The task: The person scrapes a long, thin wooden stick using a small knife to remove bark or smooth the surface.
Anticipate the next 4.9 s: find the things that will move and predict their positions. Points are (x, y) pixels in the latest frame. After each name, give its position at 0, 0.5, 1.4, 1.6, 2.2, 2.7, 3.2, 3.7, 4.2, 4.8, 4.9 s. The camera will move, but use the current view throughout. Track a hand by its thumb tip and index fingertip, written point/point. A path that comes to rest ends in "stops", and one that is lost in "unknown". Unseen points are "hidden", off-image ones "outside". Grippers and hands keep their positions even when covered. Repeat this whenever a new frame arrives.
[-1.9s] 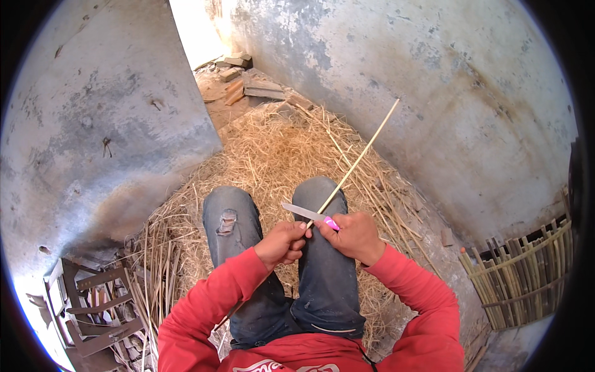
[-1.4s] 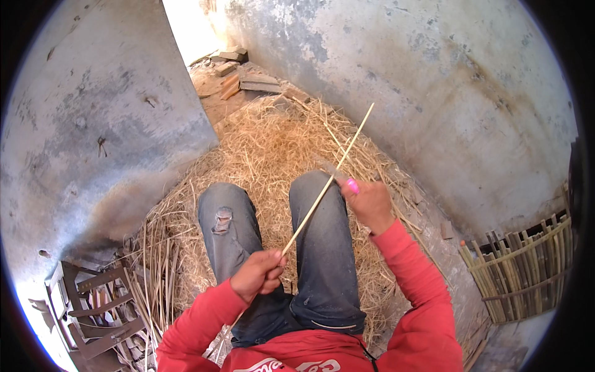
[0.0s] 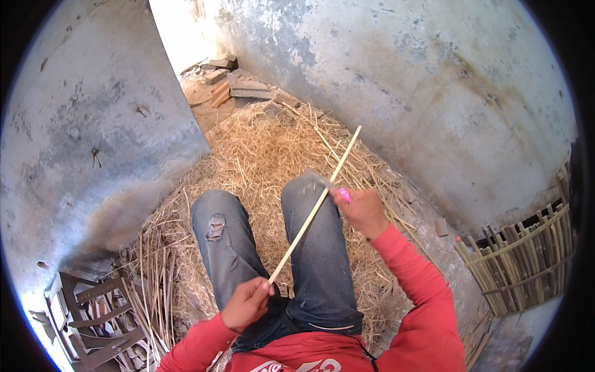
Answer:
long thin wooden stick: (299, 237) (291, 239) (290, 254) (287, 252) (304, 239) (306, 238) (284, 275) (309, 231) (315, 219) (295, 256) (295, 259)
small knife with pink handle: (335, 189) (360, 172) (377, 152) (379, 149) (340, 201) (315, 241) (354, 187) (351, 199) (316, 230) (353, 177) (365, 168)
left hand: (267, 283)/(272, 295) (263, 283)/(270, 295) (250, 308)/(254, 319) (246, 309)/(251, 320) (274, 284)/(274, 291) (285, 274)/(283, 279) (240, 334)/(237, 340) (288, 278)/(298, 283) (301, 248)/(301, 251) (267, 302)/(269, 306) (261, 312)/(263, 315)
right hand: (333, 191)/(346, 203) (354, 170)/(364, 188) (373, 147)/(380, 167) (373, 143)/(372, 158) (336, 202)/(347, 213) (312, 249)/(334, 255) (350, 185)/(361, 202) (341, 196)/(352, 212) (314, 237)/(333, 241) (350, 177)/(358, 192) (361, 164)/(366, 179)

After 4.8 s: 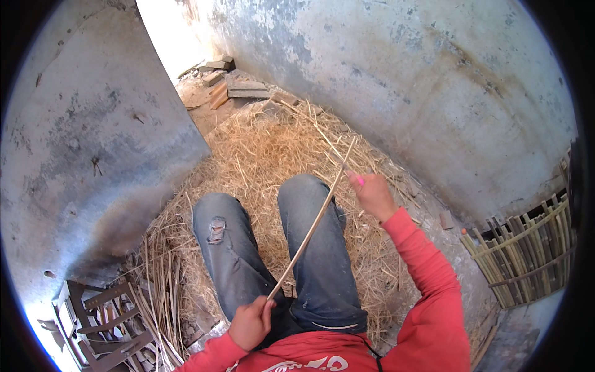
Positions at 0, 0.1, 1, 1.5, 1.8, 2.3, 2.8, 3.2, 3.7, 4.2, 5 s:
long thin wooden stick: (297, 256) (297, 259) (310, 212) (301, 243) (295, 255) (314, 224) (302, 261) (300, 253) (300, 253) (300, 251) (305, 248)
small knife with pink handle: (353, 174) (365, 165) (314, 222) (358, 156) (394, 126) (317, 230) (381, 153) (363, 159) (365, 160) (362, 151) (347, 181)
left hand: (270, 303)/(272, 306) (264, 313)/(267, 316) (294, 253)/(290, 238) (278, 294)/(278, 280) (265, 311)/(266, 302) (300, 256)/(306, 256) (269, 316)/(275, 312) (269, 307)/(271, 297) (269, 305)/(271, 296) (266, 303)/(270, 297) (272, 297)/(276, 294)
right hand: (350, 174)/(359, 189) (361, 161)/(367, 176) (313, 228)/(335, 230) (357, 156)/(366, 166) (390, 128)/(393, 141) (314, 235)/(337, 237) (377, 151)/(386, 167) (355, 157)/(367, 175) (371, 161)/(371, 174) (361, 154)/(362, 167) (353, 183)/(353, 194)

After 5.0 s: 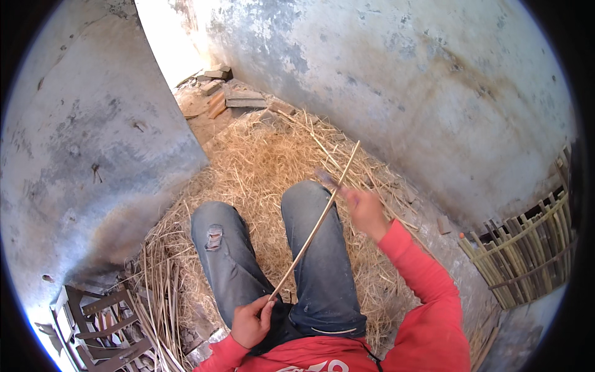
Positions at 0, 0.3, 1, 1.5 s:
long thin wooden stick: (300, 255) (305, 243) (287, 246) (301, 236)
small knife with pink handle: (340, 189) (336, 192) (361, 169) (329, 208)
left hand: (270, 303)/(273, 300) (283, 285)/(286, 283) (220, 309)/(220, 310) (261, 286)/(258, 288)
right hand: (346, 191)/(346, 200) (341, 197)/(343, 207) (364, 173)/(363, 188) (342, 201)/(339, 203)

